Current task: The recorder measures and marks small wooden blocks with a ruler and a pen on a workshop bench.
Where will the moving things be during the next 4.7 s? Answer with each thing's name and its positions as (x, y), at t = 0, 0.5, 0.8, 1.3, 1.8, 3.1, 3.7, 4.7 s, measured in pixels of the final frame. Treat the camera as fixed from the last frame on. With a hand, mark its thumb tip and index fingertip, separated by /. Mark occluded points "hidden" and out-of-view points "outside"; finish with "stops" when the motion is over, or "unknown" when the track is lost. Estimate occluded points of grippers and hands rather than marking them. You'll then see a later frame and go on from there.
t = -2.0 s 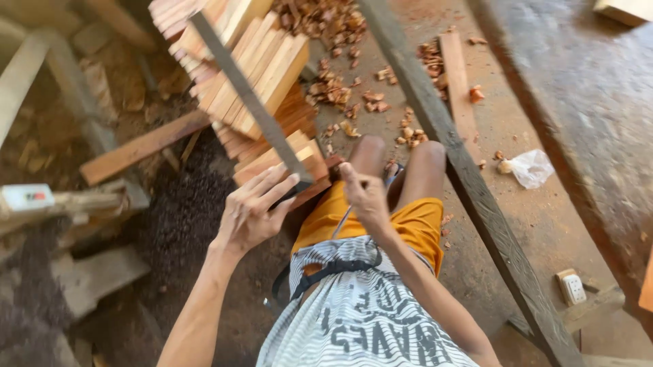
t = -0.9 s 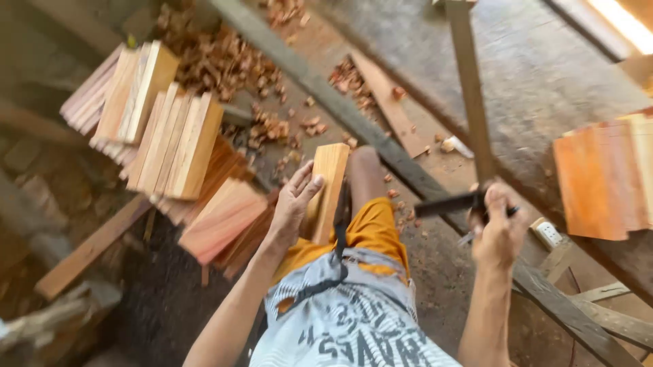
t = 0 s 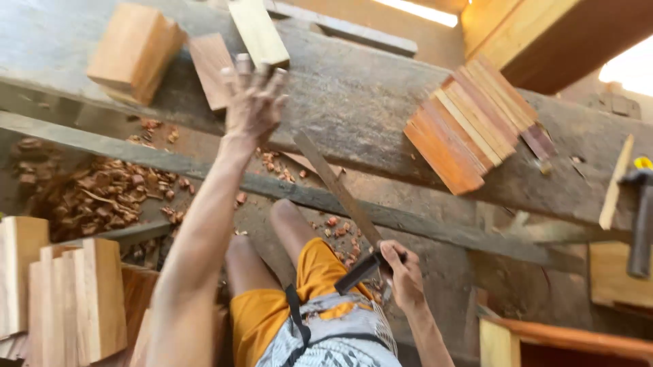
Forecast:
metal try square with black handle: (340, 194) (361, 195) (316, 191) (203, 220) (91, 322) (65, 323) (61, 330) (148, 242)
pen with black cap: (392, 283) (408, 279) (372, 275) (296, 279) (211, 308) (179, 305) (101, 310) (232, 254)
reddish wooden block: (145, 338) (145, 338) (145, 338) (141, 323) (115, 352) (116, 346) (115, 354) (137, 325)
left hand: (288, 96)/(283, 66) (276, 96)/(265, 68) (119, 240)/(100, 215) (179, 338)/(124, 322) (182, 348)/(131, 327) (165, 343)/(142, 325) (163, 348)/(140, 330) (161, 343)/(94, 329)
right hand: (389, 246)/(378, 252) (402, 244)/(394, 247) (356, 254)/(351, 252) (269, 274)/(267, 269) (178, 317)/(183, 319) (157, 320)/(159, 326) (86, 309)/(90, 308) (210, 271)/(199, 258)

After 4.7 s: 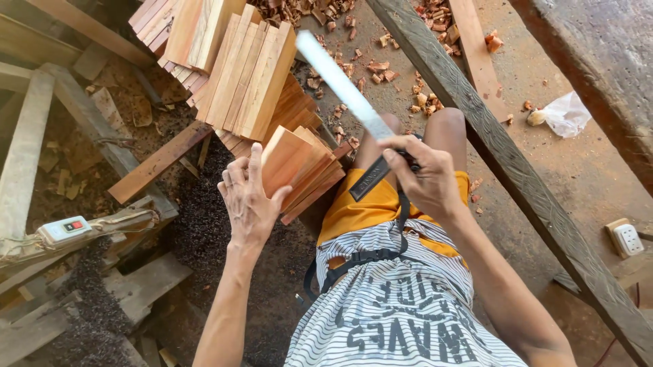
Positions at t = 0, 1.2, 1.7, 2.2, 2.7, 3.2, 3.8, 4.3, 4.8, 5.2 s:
metal try square with black handle: (347, 92) (332, 170) (329, 174) (328, 174) (323, 173) (325, 173) (327, 172) (314, 169) (298, 163) (296, 161)
pen with black cap: (416, 153) (300, 110) (293, 109) (295, 107) (294, 104) (297, 103) (298, 106) (320, 106) (434, 63) (433, 69)
reddish wooden block: (283, 163) (268, 152) (267, 150) (268, 150) (267, 149) (266, 150) (266, 148) (267, 153) (264, 150) (260, 149)
left hand: (288, 189)/(255, 144) (250, 150)/(244, 144) (255, 152)/(239, 143) (254, 153)/(239, 143) (252, 152)/(236, 141) (252, 152)/(237, 143) (252, 152)/(236, 143) (247, 151)/(233, 143) (243, 161)/(226, 151) (240, 158)/(226, 156)
right hand: (384, 156)/(380, 138) (288, 123)/(289, 121) (280, 122)/(279, 121) (279, 123)/(279, 122) (276, 121)/(275, 121) (278, 121)/(278, 119) (296, 86)/(290, 107) (297, 100)/(302, 117) (467, 38)/(445, 52) (461, 41)/(448, 58)

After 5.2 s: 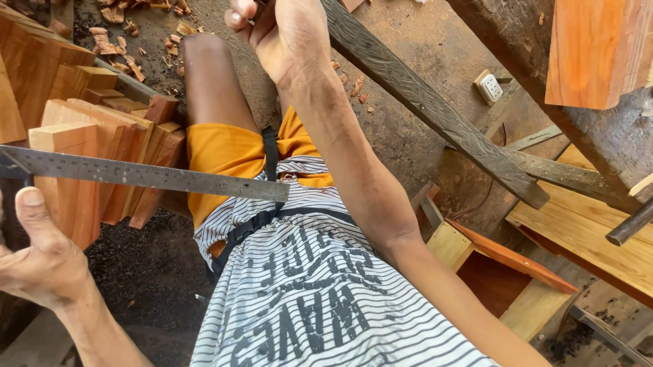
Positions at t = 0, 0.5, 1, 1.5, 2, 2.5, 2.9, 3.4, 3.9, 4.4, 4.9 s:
metal try square with black handle: (143, 175) (159, 170) (250, 112) (141, 55) (87, 90) (123, 167) (143, 185) (137, 181) (140, 180) (113, 179) (129, 190)
pen with black cap: (255, 10) (270, 56) (272, 164) (255, 149) (227, 160) (207, 164) (187, 160) (192, 157) (192, 157) (103, 148) (135, 159)
reddish wooden block: (66, 183) (95, 180) (67, 183) (98, 175) (55, 190) (69, 186) (70, 188) (63, 181) (64, 179) (67, 184) (76, 195)
left hand: (40, 207)/(24, 208) (46, 204)/(15, 204) (137, 195)/(70, 180) (129, 194)/(82, 178) (149, 207)/(73, 183) (34, 206)/(22, 191) (57, 186)/(27, 174) (65, 182)/(34, 166) (75, 182)/(35, 161) (74, 182)/(39, 163) (68, 188)/(37, 172)
right hand: outside outside/(268, 22) (237, 161)/(240, 161) (218, 145)/(214, 132) (190, 161)/(198, 162) (185, 181)/(191, 173) (160, 167)/(163, 157) (164, 167)/(171, 163) (166, 162)/(174, 164) (96, 139)/(120, 138) (120, 142)/(134, 150)

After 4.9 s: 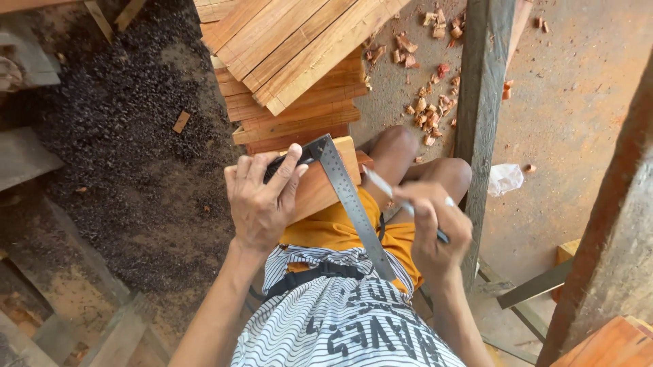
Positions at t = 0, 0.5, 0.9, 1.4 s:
metal try square with black handle: (357, 209) (352, 218) (369, 184) (514, 247)
pen with black cap: (405, 205) (410, 239) (419, 239) (551, 322)
reddish wooden block: (310, 181) (300, 187) (285, 208) (307, 196)
left hand: (305, 171)/(299, 146) (299, 168)/(290, 144) (331, 213)/(326, 198) (317, 167)/(290, 136)
right hand: (418, 193)/(397, 191) (411, 218)/(398, 221) (425, 225)/(391, 219) (524, 290)/(526, 279)

